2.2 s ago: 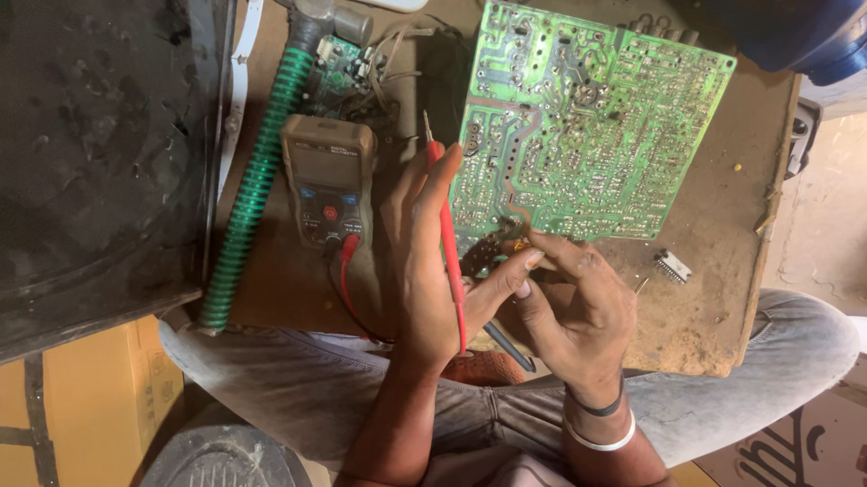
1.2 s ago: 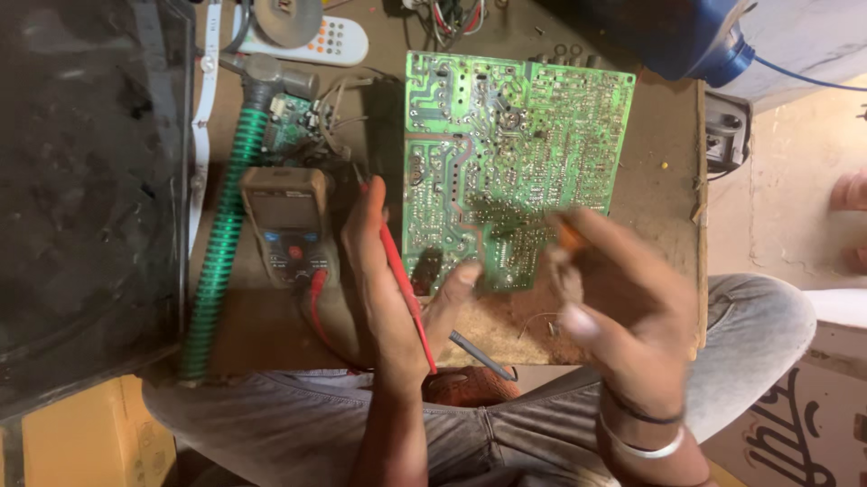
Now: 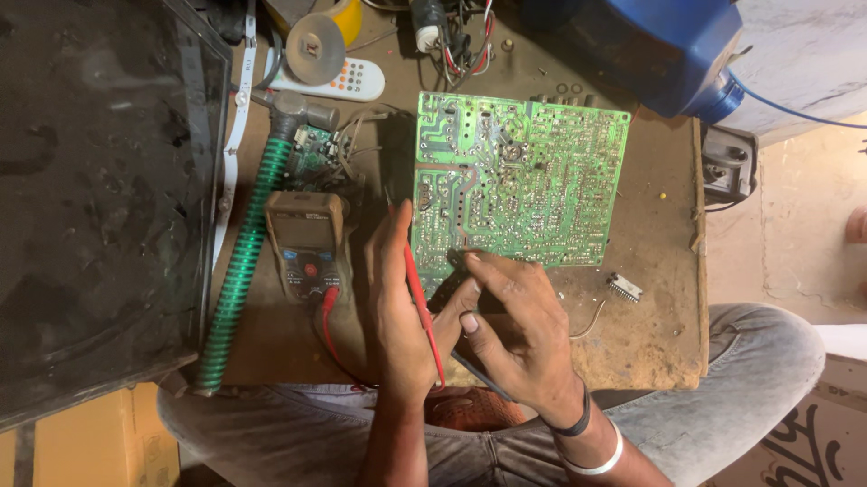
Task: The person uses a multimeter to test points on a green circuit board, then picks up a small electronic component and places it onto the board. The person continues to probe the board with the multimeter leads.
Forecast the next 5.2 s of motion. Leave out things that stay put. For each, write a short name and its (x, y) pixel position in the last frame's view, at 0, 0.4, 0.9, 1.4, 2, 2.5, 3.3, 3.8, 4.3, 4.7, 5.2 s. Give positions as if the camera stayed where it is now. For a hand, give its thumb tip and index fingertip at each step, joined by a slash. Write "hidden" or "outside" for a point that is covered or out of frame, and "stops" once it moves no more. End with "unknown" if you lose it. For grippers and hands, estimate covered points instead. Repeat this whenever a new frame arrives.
left hand: (481, 281)/(403, 207) (487, 279)/(402, 209) (448, 285)/(400, 213) (459, 284)/(401, 211) (477, 276)/(405, 213) (467, 270)/(404, 213) (471, 268)/(408, 211) (470, 268)/(407, 210) (474, 271)/(411, 214) (470, 273)/(415, 213) (467, 274)/(414, 213)
right hand: (468, 319)/(478, 262) (588, 347)/(589, 262) (451, 321)/(451, 273) (455, 324)/(456, 276) (564, 379)/(552, 282) (417, 353)/(412, 329) (420, 351)/(413, 326) (423, 349)/(416, 324) (527, 289)/(542, 258) (521, 197)/(520, 185) (518, 208)/(515, 193)

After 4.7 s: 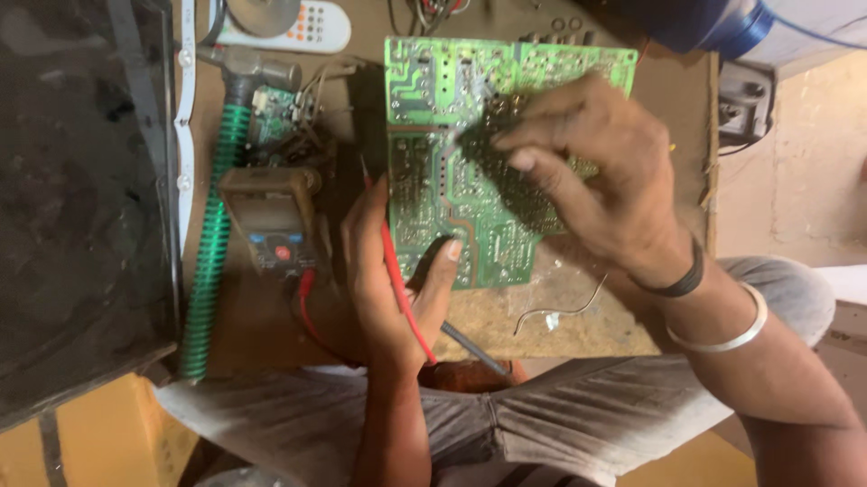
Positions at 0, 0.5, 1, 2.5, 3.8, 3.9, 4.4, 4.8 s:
right hand: (508, 161)/(506, 146) (506, 173)/(502, 155) (481, 176)/(484, 157) (505, 156)/(513, 134) (503, 163)/(508, 151) (504, 161)/(509, 153) (504, 163)/(511, 155) (504, 163)/(514, 158)

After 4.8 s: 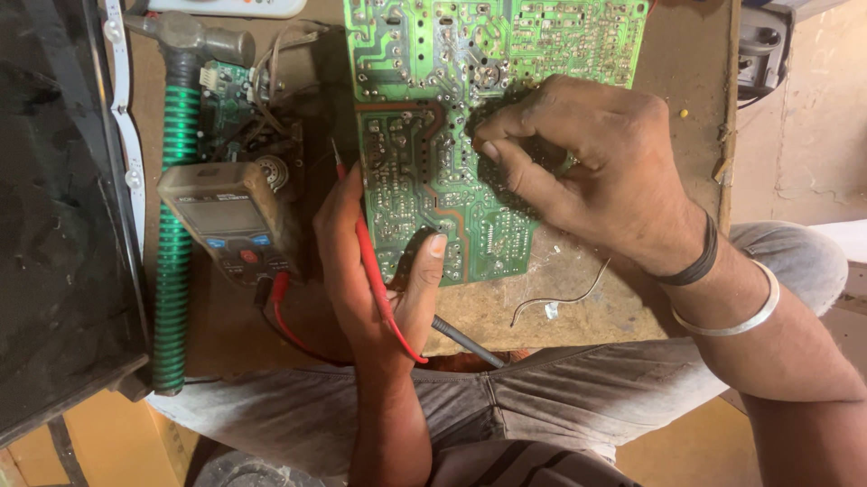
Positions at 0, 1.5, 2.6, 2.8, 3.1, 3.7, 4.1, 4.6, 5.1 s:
red multimeter probe: (364, 241) (364, 239) (361, 250) stops
small orange component: hidden hidden (445, 185) (437, 230) (431, 215) (439, 246) (444, 263) stops
left hand: (434, 239)/(362, 179) (433, 240)/(361, 178) (429, 244)/(362, 180) (430, 239)/(359, 180) (432, 241)/(348, 182) (431, 247)/(349, 184) (441, 264)/(347, 189) (436, 263)/(347, 186) (435, 254)/(348, 188)
right hand: (491, 143)/(502, 136) (495, 158)/(500, 146) (473, 182)/(453, 173) (457, 216)/(433, 215) (483, 195)/(451, 199) (450, 255)/(438, 234) (466, 261)/(440, 243) (457, 274)/(433, 261) (451, 272)/(431, 260)

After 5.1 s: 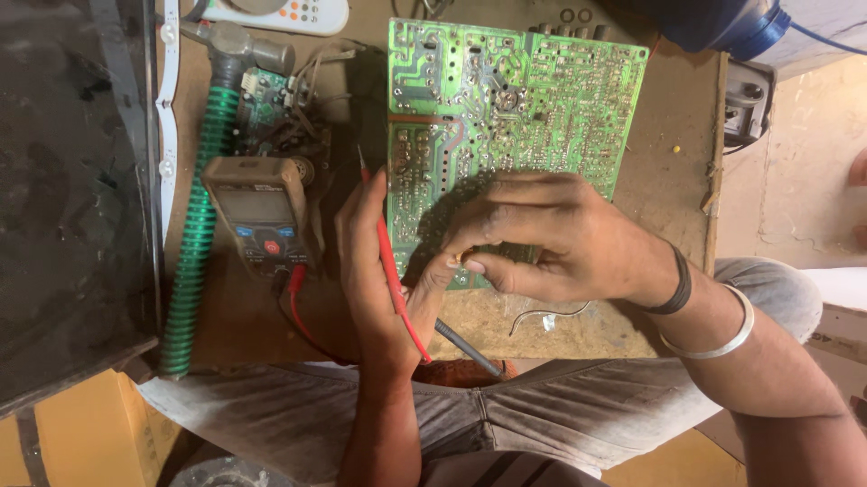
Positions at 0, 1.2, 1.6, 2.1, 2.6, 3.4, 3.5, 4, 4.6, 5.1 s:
green circuit board: (507, 149) (502, 161) (512, 155) (512, 164) (515, 170) (515, 173) (512, 174) (521, 178) (516, 181) (522, 189)
red multimeter probe: (385, 246) (384, 246) (389, 245) (390, 255) (393, 257) (396, 256) (394, 260) (395, 262) (395, 262) (401, 277)
left hand: (458, 250)/(380, 184) (448, 256)/(381, 173) (440, 240)/(385, 173) (457, 254)/(388, 180) (456, 252)/(393, 183) (441, 243)/(395, 186) (440, 243)/(390, 184) (440, 242)/(389, 184) (438, 248)/(390, 189) (444, 248)/(394, 197)
right hand: (474, 265)/(456, 253) (471, 318)/(445, 297) (481, 301)/(458, 284) (474, 285)/(450, 267) (486, 294)/(467, 262) (495, 253)/(469, 242) (495, 248)/(477, 236) (487, 269)/(471, 269) (491, 264)/(468, 258) (483, 276)/(462, 267)

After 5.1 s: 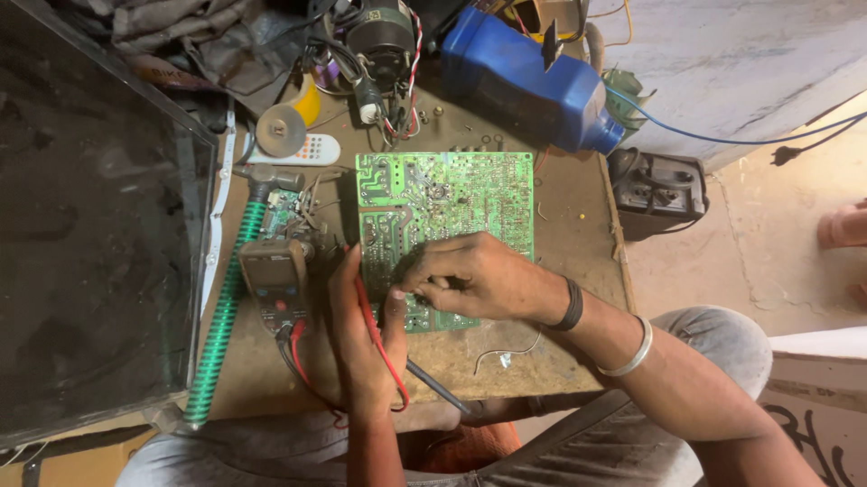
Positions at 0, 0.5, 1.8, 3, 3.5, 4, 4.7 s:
green circuit board: (444, 239) (439, 231) (437, 233) (439, 234) (437, 231) (434, 227) (435, 218)
small orange component: hidden hidden (484, 223) (494, 209) (511, 170) (493, 188) (472, 210)
right hand: (419, 298)/(402, 291) (463, 245)/(457, 250) (480, 209)/(473, 207) (494, 187)/(490, 188) (511, 153)/(517, 131) (495, 158)/(499, 151) (482, 208)/(476, 178)

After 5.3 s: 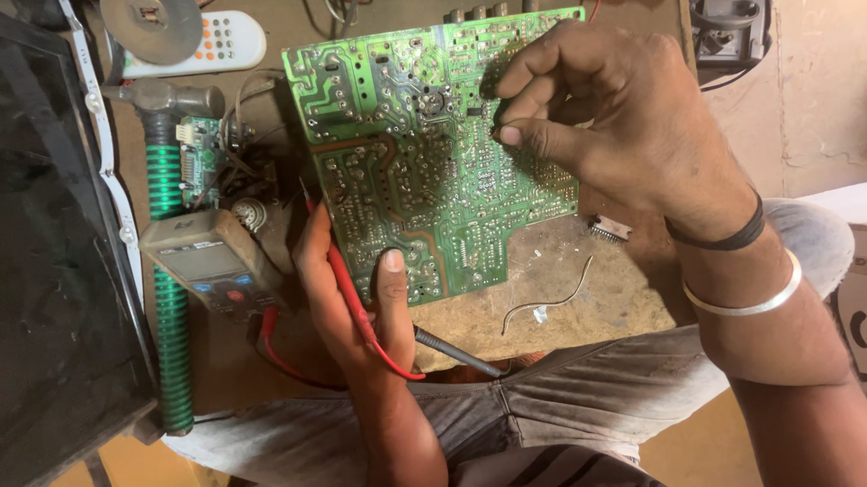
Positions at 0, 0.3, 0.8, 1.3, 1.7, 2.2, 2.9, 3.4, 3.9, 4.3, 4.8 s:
red multimeter probe: (343, 277) (344, 275) (342, 274) (344, 276) (341, 276) (315, 285) (346, 297) (335, 289) (345, 285) (343, 287) (336, 288)
small orange component: (497, 133) (498, 134) hidden hidden hidden (448, 237) (478, 179) (499, 138) (476, 164) (458, 186) (433, 214)
left hand: (390, 253)/(327, 204) (391, 253)/(329, 204) (389, 252)/(328, 205) (390, 253)/(331, 212) (389, 252)/(331, 211) (392, 279)/(338, 243) (377, 279)/(359, 272) (381, 263)/(355, 247) (391, 261)/(362, 244) (389, 262)/(362, 244) (405, 270)/(361, 247)
right hand: (516, 128)/(512, 94) (515, 126)/(517, 99) (506, 124)/(515, 96) (505, 129)/(515, 95) (506, 131)/(505, 94) (459, 224)/(449, 198) (418, 269)/(418, 252) (528, 133)/(532, 85) (509, 126)/(506, 94) (501, 135)/(491, 90) (451, 197)/(438, 152)

